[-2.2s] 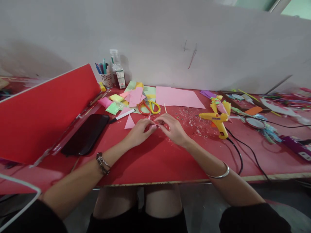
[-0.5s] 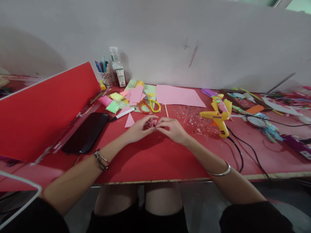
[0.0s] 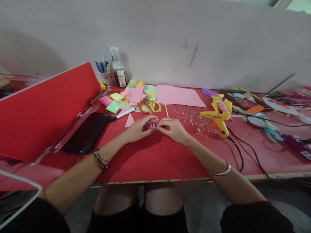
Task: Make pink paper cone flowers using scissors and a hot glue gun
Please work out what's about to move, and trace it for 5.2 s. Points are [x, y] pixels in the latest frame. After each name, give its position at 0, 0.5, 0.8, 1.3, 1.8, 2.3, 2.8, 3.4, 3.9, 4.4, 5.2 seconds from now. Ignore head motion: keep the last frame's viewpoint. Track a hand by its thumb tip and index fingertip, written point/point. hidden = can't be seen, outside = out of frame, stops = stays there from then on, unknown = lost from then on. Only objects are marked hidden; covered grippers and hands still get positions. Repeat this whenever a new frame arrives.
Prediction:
curled pink paper petal: [153, 125] [152, 126] [153, 126] [151, 121] [149, 121] [153, 123] [150, 120] [152, 126] [154, 125] [160, 133] [153, 126]
curled pink paper petal: hidden hidden [156, 124] [157, 122] [167, 120] [157, 120] [158, 120] [161, 118] stops
left hand: [155, 129]/[158, 121] [155, 130]/[159, 124] [150, 127]/[155, 126] [146, 118]/[149, 123] [147, 117]/[151, 117] [151, 119]/[156, 119] [145, 119]/[148, 113] [147, 125]/[148, 125] [153, 124]/[149, 128] [155, 125]/[152, 129] [150, 130]/[153, 120]
right hand: [158, 128]/[156, 131] [157, 128]/[157, 132] [159, 129]/[159, 132] [162, 126]/[162, 128] [163, 123]/[164, 125] [158, 126]/[157, 129] [164, 123]/[162, 125] [166, 119]/[167, 119] [155, 128]/[153, 129] [154, 132]/[154, 132] [155, 132]/[154, 135]

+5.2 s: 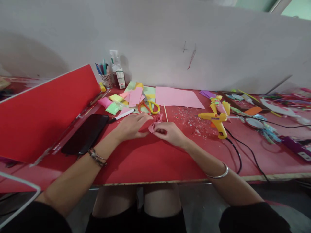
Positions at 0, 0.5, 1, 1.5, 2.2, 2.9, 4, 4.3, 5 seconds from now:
left hand: [149, 131]/[152, 122] [152, 132]/[154, 129] [153, 133]/[156, 126] [147, 128]/[152, 124] [151, 130]/[154, 125] [150, 129]/[154, 123] [151, 130]/[156, 122] [150, 129]/[154, 125] [143, 117]/[143, 121]
right hand: [154, 134]/[153, 136] [154, 134]/[153, 136] [154, 132]/[152, 134] [156, 130]/[154, 132] [157, 130]/[154, 131] [157, 128]/[155, 130] stops

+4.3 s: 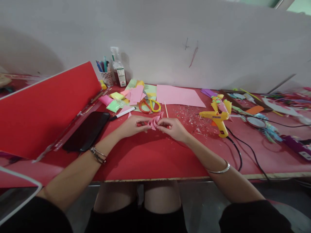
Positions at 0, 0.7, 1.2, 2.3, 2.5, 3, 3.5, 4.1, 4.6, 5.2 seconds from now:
yellow hot glue gun: [217, 118] [217, 118] [217, 118] [217, 118] [217, 118] [217, 118] [217, 118] [216, 96] [180, 113] [178, 116]
left hand: [151, 127]/[155, 123] [144, 114]/[144, 119] [153, 130]/[155, 121] [150, 130]/[154, 127] [148, 129]/[154, 129] [144, 121]/[144, 130] [145, 119]/[142, 130] [143, 121]/[141, 130] [145, 120]/[137, 130] [143, 119]/[137, 129]
right hand: [157, 127]/[156, 129] [157, 126]/[157, 127] [156, 132]/[153, 133] [157, 128]/[156, 129] [156, 128]/[155, 130] [167, 116]/[163, 115] [225, 129]/[231, 133] [209, 104]/[208, 108] [172, 118]/[177, 123] [173, 122]/[176, 127]

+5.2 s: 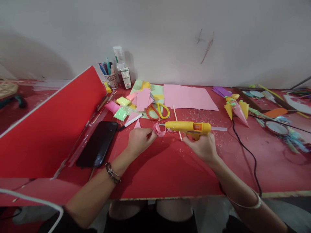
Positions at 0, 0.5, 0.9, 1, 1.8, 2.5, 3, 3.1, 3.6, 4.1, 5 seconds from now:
yellow hot glue gun: [191, 128] [190, 128] [190, 128] [189, 128] [187, 128] [185, 129] [184, 128] [183, 129] [185, 128] stops

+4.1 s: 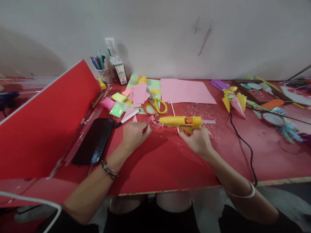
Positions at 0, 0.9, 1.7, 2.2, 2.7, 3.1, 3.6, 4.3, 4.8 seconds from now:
yellow hot glue gun: [184, 122] [185, 123] [186, 117] [232, 118] stops
curled pink paper petal: [154, 122] [153, 123] [154, 124] [154, 124] [155, 122] [151, 121] [149, 125] [153, 130] [155, 131]
curled pink paper petal: [169, 124] [169, 124] [169, 124] [169, 124] [169, 124] [169, 121] [168, 121] [162, 137] [161, 137]
left hand: [148, 125]/[143, 134] [147, 124]/[142, 134] [147, 124]/[142, 134] [148, 124]/[143, 134] [148, 123]/[145, 130] [143, 121]/[142, 127] [141, 123]/[144, 125] [150, 126]/[150, 128] [152, 127]/[152, 129]
right hand: [182, 130]/[187, 133] [182, 130]/[184, 132] [184, 123]/[187, 117] [227, 124]/[228, 121] [194, 132]/[193, 131] [170, 122]/[171, 124] [172, 123]/[171, 124] [164, 131]/[162, 133] [163, 131]/[161, 132]

